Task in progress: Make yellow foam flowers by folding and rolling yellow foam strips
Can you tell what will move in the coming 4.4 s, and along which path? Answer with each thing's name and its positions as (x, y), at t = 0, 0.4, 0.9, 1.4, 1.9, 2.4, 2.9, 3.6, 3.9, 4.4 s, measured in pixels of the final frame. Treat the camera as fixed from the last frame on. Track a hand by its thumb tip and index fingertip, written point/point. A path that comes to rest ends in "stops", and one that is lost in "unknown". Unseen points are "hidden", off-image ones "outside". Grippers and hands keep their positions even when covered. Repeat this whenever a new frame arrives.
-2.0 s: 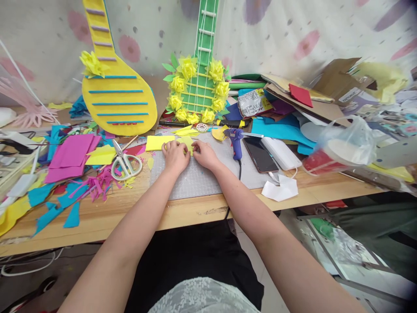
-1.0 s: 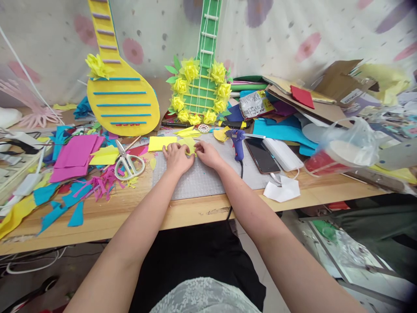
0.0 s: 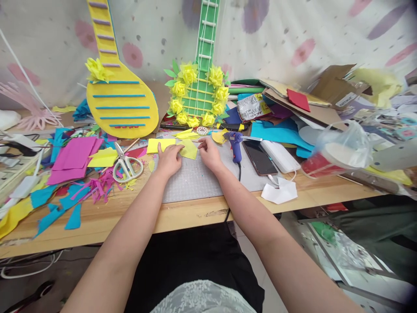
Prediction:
left hand: (177, 157)/(186, 148) (191, 156)/(191, 147) (196, 160)/(194, 145) (182, 158)/(184, 138) (175, 157)/(181, 145) (180, 156)/(182, 145) (179, 157)/(182, 146) (182, 157)/(186, 158) (186, 156)/(185, 157) (180, 157)/(185, 157)
right hand: (203, 150)/(197, 142) (208, 148)/(203, 138) (203, 154)/(195, 144) (191, 158)/(190, 140) (193, 155)/(185, 144) (190, 157)/(184, 145) (192, 155)/(188, 141) (192, 155)/(188, 145) (190, 155)/(185, 148) (194, 156)/(187, 149)

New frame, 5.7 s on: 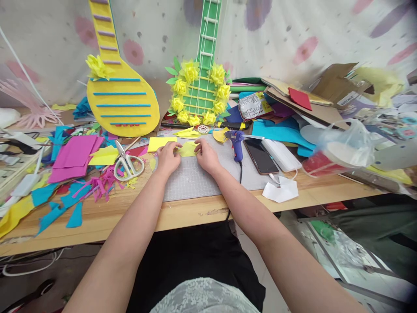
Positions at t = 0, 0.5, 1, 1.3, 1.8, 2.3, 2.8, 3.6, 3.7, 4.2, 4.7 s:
left hand: (177, 155)/(182, 148) (183, 159)/(187, 146) (183, 158)/(187, 144) (186, 155)/(190, 157) (187, 155)/(193, 152) (190, 153)/(193, 145) (190, 153)/(191, 151) (193, 155)/(191, 154) (194, 155)/(191, 154) (191, 154)/(191, 153) (182, 154)/(191, 152)
right hand: (202, 155)/(194, 144) (196, 152)/(195, 139) (198, 147)/(202, 132) (199, 151)/(197, 137) (199, 155)/(192, 143) (198, 154)/(193, 142) (199, 154)/(193, 142) (199, 155)/(193, 142) stops

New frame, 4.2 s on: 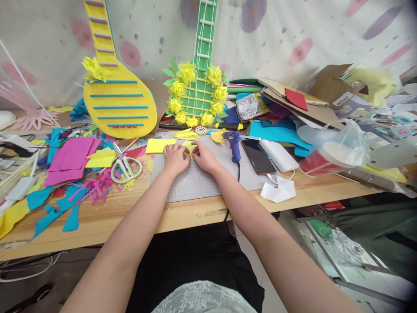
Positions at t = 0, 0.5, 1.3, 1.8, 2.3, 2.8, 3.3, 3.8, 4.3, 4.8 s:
left hand: (189, 155)/(189, 154) (180, 155)/(189, 154) (182, 159)/(186, 145) (180, 157)/(185, 146) (181, 153)/(185, 149) (182, 153)/(181, 146) (182, 152)/(180, 144) (181, 153)/(181, 146) (182, 153)/(184, 153) (188, 153)/(186, 154)

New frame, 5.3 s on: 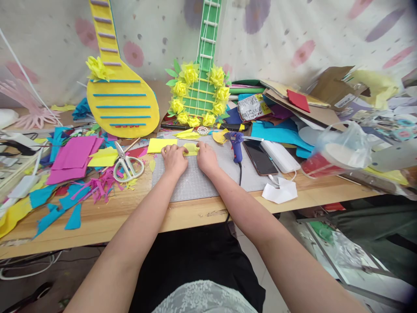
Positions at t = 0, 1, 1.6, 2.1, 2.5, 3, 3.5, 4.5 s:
small yellow foam sheet: (191, 150) (191, 150) (191, 149) (192, 154) (187, 163) (187, 168) (189, 148) (189, 151)
left hand: (182, 155)/(188, 154) (181, 155)/(188, 153) (187, 141)/(186, 138) (191, 152)/(191, 144) (191, 154)/(191, 154) (190, 159)/(190, 161) (182, 158)/(184, 144) (184, 154)/(185, 156)
right hand: (201, 151)/(197, 147) (202, 152)/(197, 148) (207, 144)/(209, 140) (206, 145)/(209, 140) (206, 144)/(210, 140) (206, 145)/(210, 140) (197, 154)/(194, 143) (195, 153)/(193, 145)

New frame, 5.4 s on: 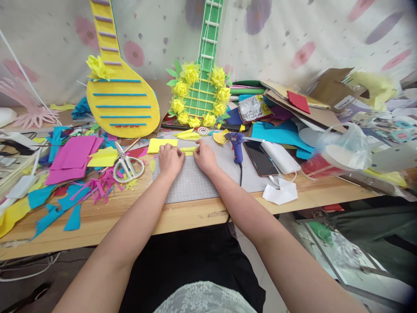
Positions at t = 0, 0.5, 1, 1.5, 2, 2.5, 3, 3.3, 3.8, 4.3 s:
left hand: (183, 153)/(182, 155) (183, 153)/(184, 152) (188, 152)/(186, 154) (188, 153)/(186, 154) (180, 155)/(187, 155) (182, 146)/(181, 145) (185, 149)/(185, 148) (185, 155)/(187, 154) stops

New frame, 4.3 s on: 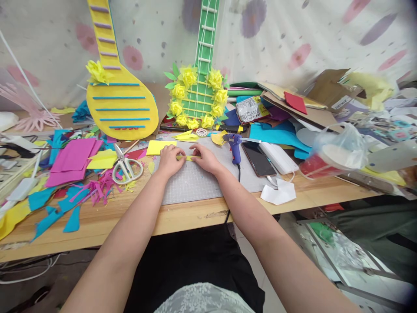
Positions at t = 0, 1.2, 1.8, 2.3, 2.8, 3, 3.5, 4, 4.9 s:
left hand: (184, 157)/(184, 156) (191, 154)/(187, 152) (193, 156)/(188, 153) (193, 155)/(187, 152) (193, 155)/(183, 150) (194, 156)/(182, 151) (195, 157)/(182, 151) (196, 157)/(183, 152) (193, 153)/(187, 152)
right hand: (193, 158)/(189, 150) (193, 145)/(199, 142) (190, 147)/(197, 143) (189, 149)/(195, 144) (186, 150)/(194, 142) (186, 151)/(194, 143) (188, 147)/(196, 142) (191, 143)/(196, 141) (188, 149)/(194, 142)

